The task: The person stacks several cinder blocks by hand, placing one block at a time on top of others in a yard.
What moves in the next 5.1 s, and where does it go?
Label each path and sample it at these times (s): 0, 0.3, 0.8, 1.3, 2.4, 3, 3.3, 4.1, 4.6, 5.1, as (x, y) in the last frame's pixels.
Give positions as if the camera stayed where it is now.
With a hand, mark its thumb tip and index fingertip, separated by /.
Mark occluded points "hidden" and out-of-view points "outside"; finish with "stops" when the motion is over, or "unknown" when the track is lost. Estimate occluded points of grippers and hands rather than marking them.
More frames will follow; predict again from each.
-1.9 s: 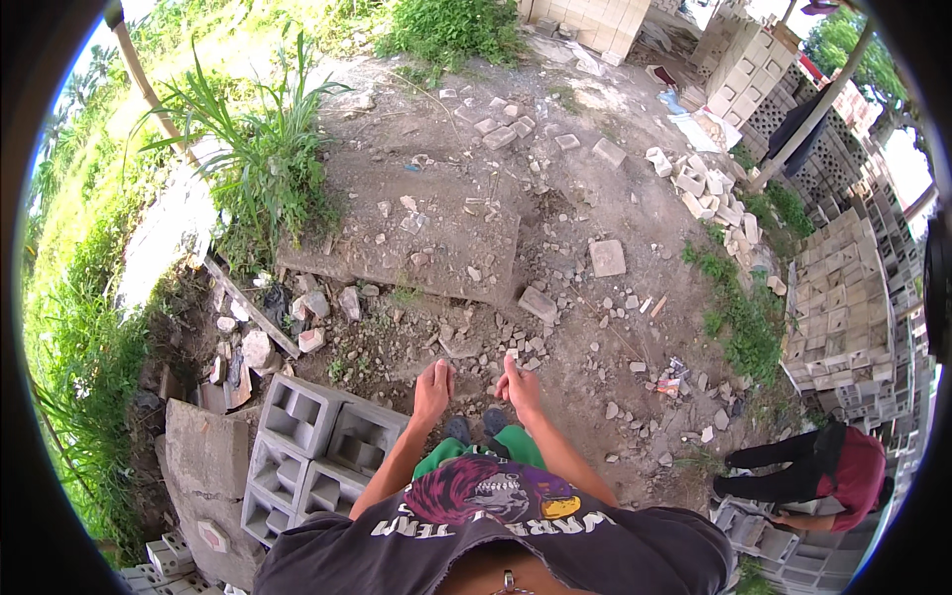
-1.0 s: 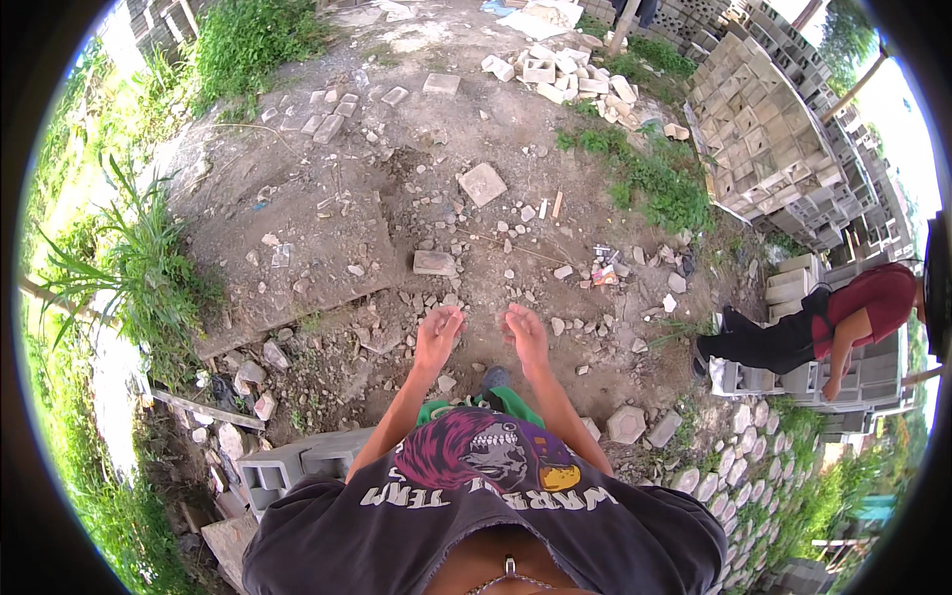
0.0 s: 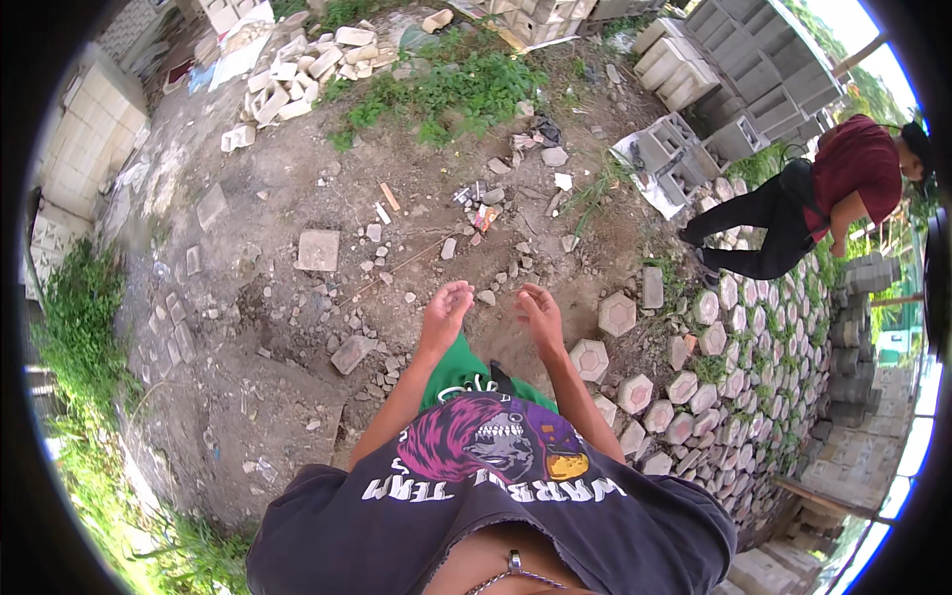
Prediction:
gray square cinder block: (656, 146) (656, 146) (656, 146) (656, 146) (656, 146) (656, 146) (656, 146) (652, 155) (657, 158) (707, 112)
left hand: (469, 297)/(467, 286) (508, 246)/(508, 239) (598, 191)/(596, 189) (655, 143)/(650, 142) (705, 97)/(701, 99) (710, 103)/(703, 104) (679, 122)/(669, 120) (645, 143)/(641, 142) (647, 145)/(640, 141) (696, 97)/(685, 93)
right hand: (524, 294)/(524, 287) (556, 262)/(557, 257) (626, 214)/(623, 215) (682, 168)/(679, 171) (723, 119)/(719, 126) (724, 125)/(720, 132) (695, 145)/(692, 153) (668, 155)/(666, 169) (672, 158)/(669, 168) (727, 115)/(723, 128)

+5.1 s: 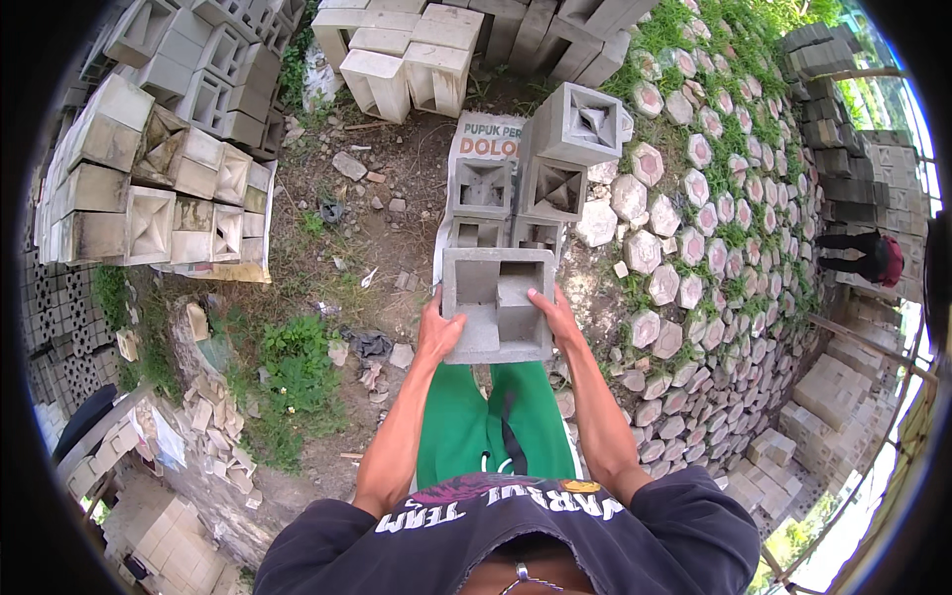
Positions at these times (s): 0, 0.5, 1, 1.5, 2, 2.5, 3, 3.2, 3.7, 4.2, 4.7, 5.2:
gray square cinder block: (497, 303) (490, 305) (481, 292) (471, 371) (477, 465) (504, 517) (497, 536) (486, 541) (497, 555) (525, 568) (533, 577) (537, 582)
left hand: (461, 319)/(441, 286) (444, 325)/(421, 287) (440, 327)/(407, 292) (471, 408)/(437, 403) (502, 483)/(486, 486) (533, 523)/(526, 521) (524, 538)/(526, 535) (510, 539)/(516, 535) (516, 552)/(526, 544) (542, 567)/(550, 560) (547, 576)/(556, 568) (549, 579)/(558, 573)
right hand: (533, 293)/(540, 277) (541, 299)/(544, 261) (529, 272)/(521, 236) (484, 337)/(465, 313) (458, 451)/(439, 436) (480, 515)/(464, 505) (471, 537)/(462, 530) (460, 544)/(454, 538) (475, 563)/(471, 556) (507, 574)/(500, 566) (519, 582)/(513, 576) (524, 587)/(521, 582)

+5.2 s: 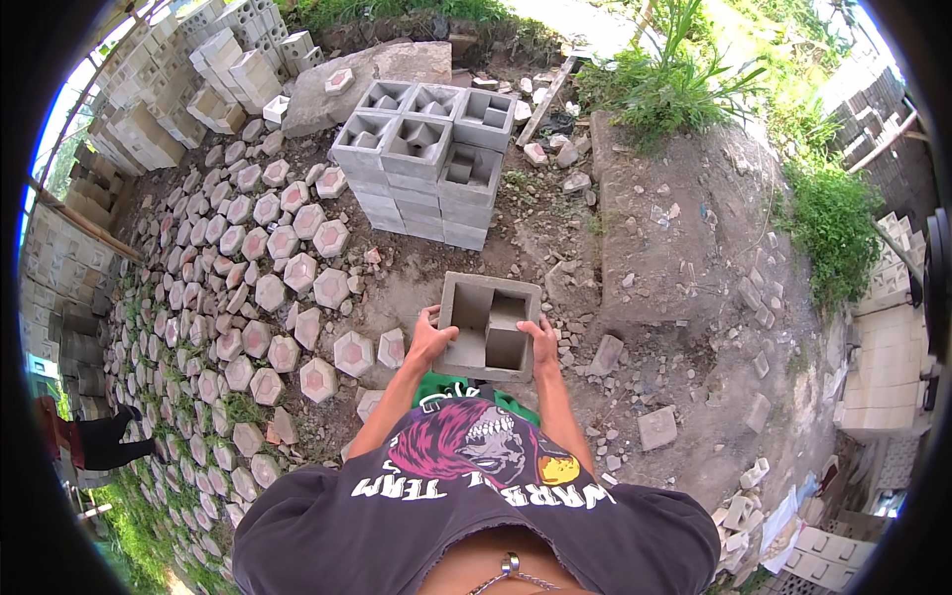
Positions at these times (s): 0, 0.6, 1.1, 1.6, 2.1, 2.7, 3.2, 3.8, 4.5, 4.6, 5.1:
gray square cinder block: (488, 326) (483, 220) (468, 195) (488, 166) (490, 166) (489, 165) (488, 168) (486, 168) (476, 171) (475, 170) (473, 163)
left hand: (455, 333)/(442, 309) (455, 229)/(448, 215) (443, 208)/(436, 199) (463, 179)/(454, 171) (466, 180)/(459, 170) (464, 178)/(455, 167) (467, 186)/(467, 204) (471, 191)/(470, 199) (457, 189)/(458, 199) (456, 188)/(457, 199) (451, 185)/(454, 202)
right hand: (521, 325)/(528, 310) (517, 232)/(527, 232) (501, 207)/(511, 211) (514, 178)/(521, 183) (513, 182)/(521, 184) (511, 178)/(520, 183) (512, 167)/(521, 188) (514, 170)/(510, 184) (500, 174)/(502, 191) (496, 169)/(499, 186) (494, 166)/(502, 180)

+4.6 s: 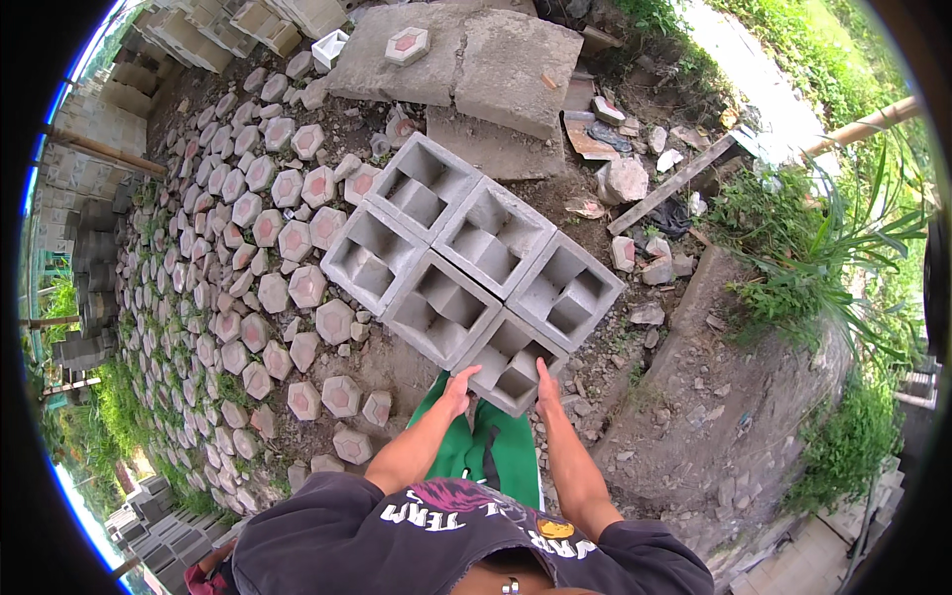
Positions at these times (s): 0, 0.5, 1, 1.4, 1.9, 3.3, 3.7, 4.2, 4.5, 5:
left hand: (479, 367)/(480, 364) (471, 370)/(468, 384) (469, 337)/(466, 359) (475, 378)/(476, 371) (511, 439)/(511, 430) (425, 594)/(427, 586) outside outside/(351, 588) outside/(327, 591) outside/(306, 588)
right hand: (542, 357)/(540, 359) (539, 363)/(545, 362) (532, 376)/(539, 373) (510, 419)/(516, 411) (517, 505)/(519, 493) (370, 573)/(372, 564) (351, 576)/(353, 568) (311, 568)/(315, 560) (288, 565)/(298, 565) (279, 562)/(286, 563)

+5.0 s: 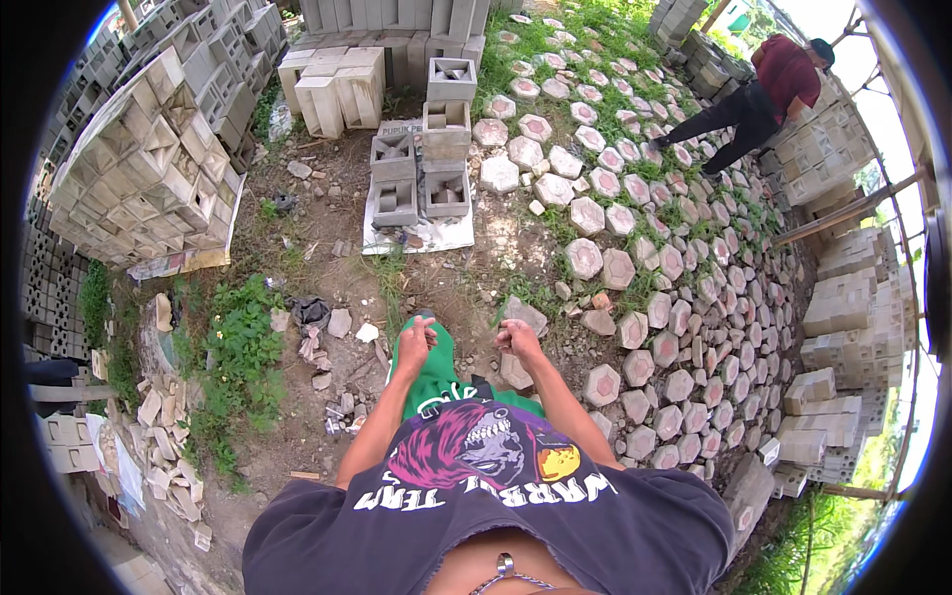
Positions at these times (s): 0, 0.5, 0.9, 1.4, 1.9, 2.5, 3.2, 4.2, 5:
beige-gray square cinder block: (446, 120) (446, 120) (446, 120) (446, 120) (446, 120) (446, 120) (450, 126) (460, 141) (455, 92)
left hand: (420, 315)/(435, 323) (405, 219)/(407, 216) (419, 201)/(420, 201) (424, 170)/(421, 170) (427, 165)/(424, 170) (419, 133)/(417, 141) (435, 142)/(422, 141) (441, 165)/(434, 162) (437, 119)/(416, 121)
right hand: (510, 320)/(500, 326) (458, 215)/(449, 232) (456, 209)/(458, 207) (471, 164)/(483, 171) (481, 156)/(482, 173) (484, 136)/(483, 144) (467, 136)/(481, 138) (482, 157)/(483, 153) (481, 102)/(476, 95)

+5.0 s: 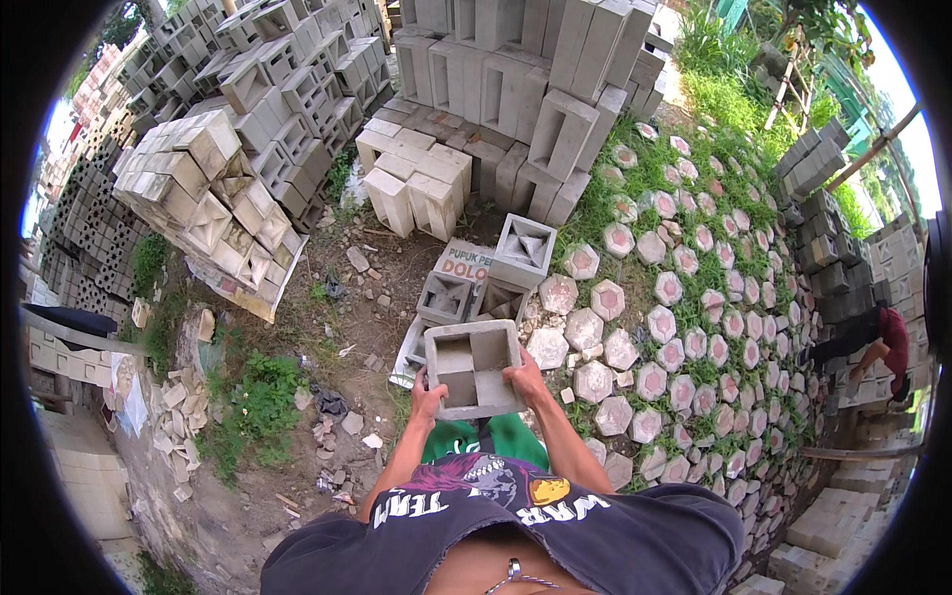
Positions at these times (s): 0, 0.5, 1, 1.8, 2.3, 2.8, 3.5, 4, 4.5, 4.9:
beige-gray square cinder block: (474, 367) (406, 404) (342, 477) (362, 555) (379, 576) outside outside outside outside outside
left hand: (445, 393)/(432, 367) (392, 433)/(373, 412) (356, 503)/(337, 499) (396, 552)/(405, 565) (407, 570)/(423, 578) outside outside outside outside outside
right hand: (503, 377)/(512, 345) (441, 398)/(431, 367) (361, 453)/(346, 437) (345, 529)/(344, 536) (358, 554)/(361, 560) outside outside outside outside outside

